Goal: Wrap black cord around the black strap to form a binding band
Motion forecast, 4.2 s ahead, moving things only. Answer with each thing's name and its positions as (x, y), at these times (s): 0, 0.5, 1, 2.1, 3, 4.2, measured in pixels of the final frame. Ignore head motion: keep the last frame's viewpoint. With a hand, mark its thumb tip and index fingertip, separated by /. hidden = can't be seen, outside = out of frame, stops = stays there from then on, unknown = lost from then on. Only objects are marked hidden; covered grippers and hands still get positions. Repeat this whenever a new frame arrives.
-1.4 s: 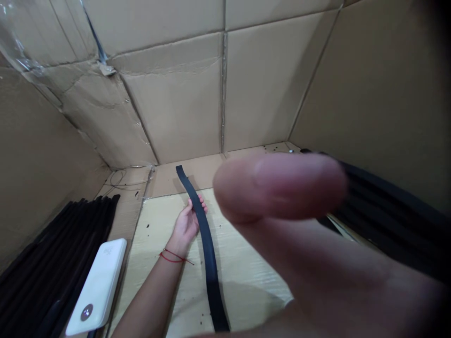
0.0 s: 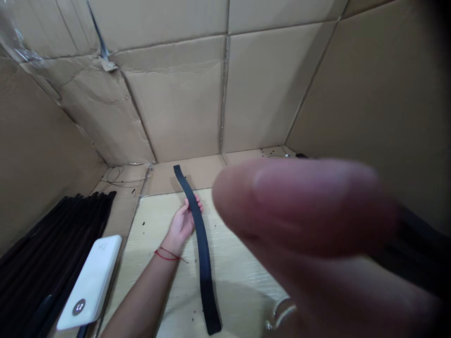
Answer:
curved black strap with end hole: (202, 238) (202, 236) (203, 236) (201, 245) (200, 199) (224, 245)
left hand: (192, 200)/(196, 196) (191, 197)/(196, 197) (189, 196)/(196, 197) (179, 194)/(196, 193) (167, 196)/(166, 185) (207, 215)/(211, 212)

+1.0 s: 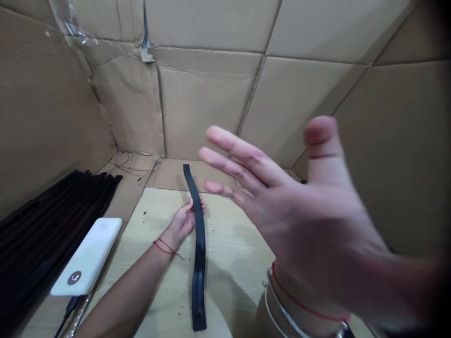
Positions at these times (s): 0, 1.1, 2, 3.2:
curved black strap with end hole: (200, 237) (198, 245) (206, 202) (222, 250)
left hand: (194, 196)/(200, 198) (185, 192)/(202, 195) (174, 192)/(176, 181) (211, 218)/(215, 216)

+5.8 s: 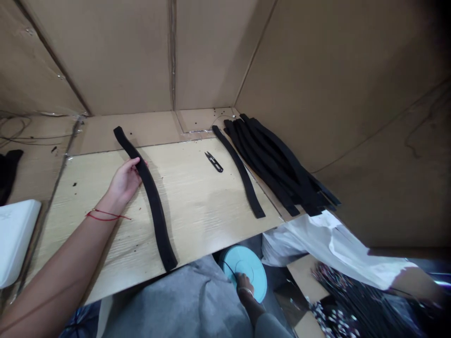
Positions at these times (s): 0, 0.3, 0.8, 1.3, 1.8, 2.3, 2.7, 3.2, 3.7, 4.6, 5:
curved black strap with end hole: (153, 194) (153, 194) (152, 193) (155, 190) (161, 198) (137, 208) (147, 208) (143, 204) (145, 203) (143, 209) (143, 208)
thin black cord: (231, 270) (232, 272) (246, 261) (220, 224) (184, 172) (179, 200) (180, 207) (180, 190) (180, 191) (182, 198) (186, 197)
left hand: (139, 160)/(138, 161) (138, 159)/(138, 160) (138, 158)/(137, 159) (140, 157)/(142, 155) (146, 155)/(157, 151) (152, 157)/(156, 158) (148, 153)/(165, 165) (141, 160)/(158, 155) (151, 159)/(164, 156) (157, 161)/(168, 165) (160, 167)/(168, 163)
right hand: (234, 279)/(237, 277) (235, 279)/(237, 278) (258, 246)/(255, 250) unknown

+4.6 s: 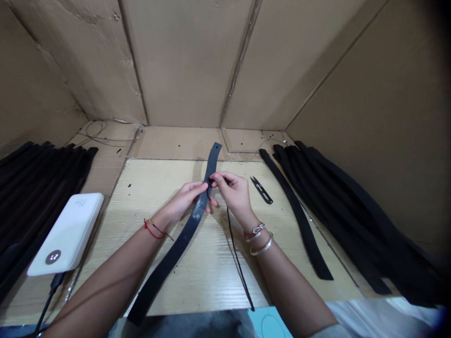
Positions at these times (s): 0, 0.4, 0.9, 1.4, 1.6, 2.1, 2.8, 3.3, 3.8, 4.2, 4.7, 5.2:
curved black strap with end hole: (188, 231) (189, 230) (183, 218) (185, 226) (185, 226) (184, 223) (202, 239) (175, 318) outside outside outside (161, 312)
thin black cord: (230, 230) (237, 231) (236, 225) (233, 229) (232, 229) (220, 231) (233, 248) (226, 277) (204, 287) (208, 293) (227, 294) (193, 304)
left hand: (211, 184)/(217, 188) (213, 191)/(218, 187) (206, 180)/(212, 174) (210, 185)/(211, 184) (209, 184)/(208, 185) (206, 180)/(214, 174) (219, 210)/(219, 188) (207, 291)/(211, 278) outside (171, 330)/(169, 327) (135, 337)/(147, 292) (180, 289)/(176, 283)
right hand: (213, 173)/(209, 177) (215, 173)/(212, 177) (209, 179)/(211, 182) (208, 181)/(208, 181) (207, 181)/(209, 180) (206, 183)/(208, 192) (203, 203)/(201, 197) (191, 254)/(199, 237) (205, 282)/(205, 279) (206, 261)/(221, 262) (259, 239)/(244, 221) (174, 274)/(175, 274)

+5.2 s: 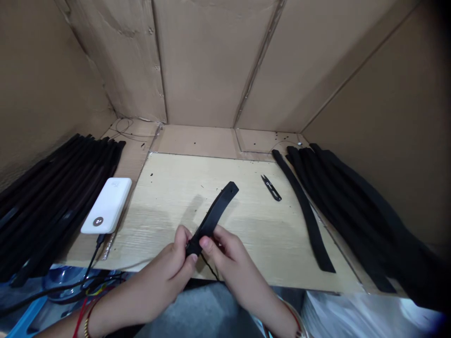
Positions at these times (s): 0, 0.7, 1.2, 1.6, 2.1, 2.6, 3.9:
curved black strap with end hole: (183, 266) (188, 266) (191, 277) (194, 273) (196, 270) (196, 262) (202, 256)
thin black cord: (208, 264) (206, 259) (206, 265) (210, 261) (224, 255) (224, 252) (221, 243)
left hand: (198, 251)/(193, 250) (200, 248)/(196, 249) (200, 254)/(198, 254) (200, 251)/(213, 241) (203, 234)/(237, 249) (206, 246)/(204, 270) (207, 235)/(211, 256)
right hand: (195, 239)/(193, 243) (212, 256)/(226, 291) (214, 259)/(230, 295) (208, 254)/(217, 272) (208, 249)/(207, 261) (212, 241)/(213, 263) (224, 240)/(224, 251)

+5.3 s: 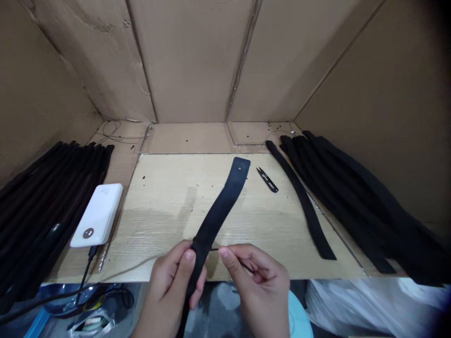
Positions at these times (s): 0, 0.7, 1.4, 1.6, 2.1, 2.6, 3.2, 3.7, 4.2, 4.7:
curved black strap with end hole: (195, 266) (194, 266) (195, 271) (194, 271) (195, 275) (199, 267) (200, 270) (206, 272) stops
thin black cord: (215, 250) (213, 250) (224, 256) (223, 257) (224, 260) (210, 252) (213, 251) (213, 249) (215, 256) (214, 258)
left hand: (196, 246)/(203, 274) (197, 241)/(203, 263) (196, 243)/(197, 278) (193, 243)/(194, 282) (195, 246)/(193, 286) (200, 240)/(211, 272) (202, 243)/(209, 271) (208, 249)/(219, 264) (219, 268)/(224, 266) (202, 248)/(217, 269)
right hand: (220, 247)/(221, 261) (218, 245)/(217, 251) (210, 247)/(210, 256) (205, 251)/(208, 260) (206, 259)/(199, 254) (210, 248)/(210, 255) (212, 253)/(211, 255) (219, 249)/(217, 249) (222, 251)/(222, 251) (215, 253)/(214, 253)

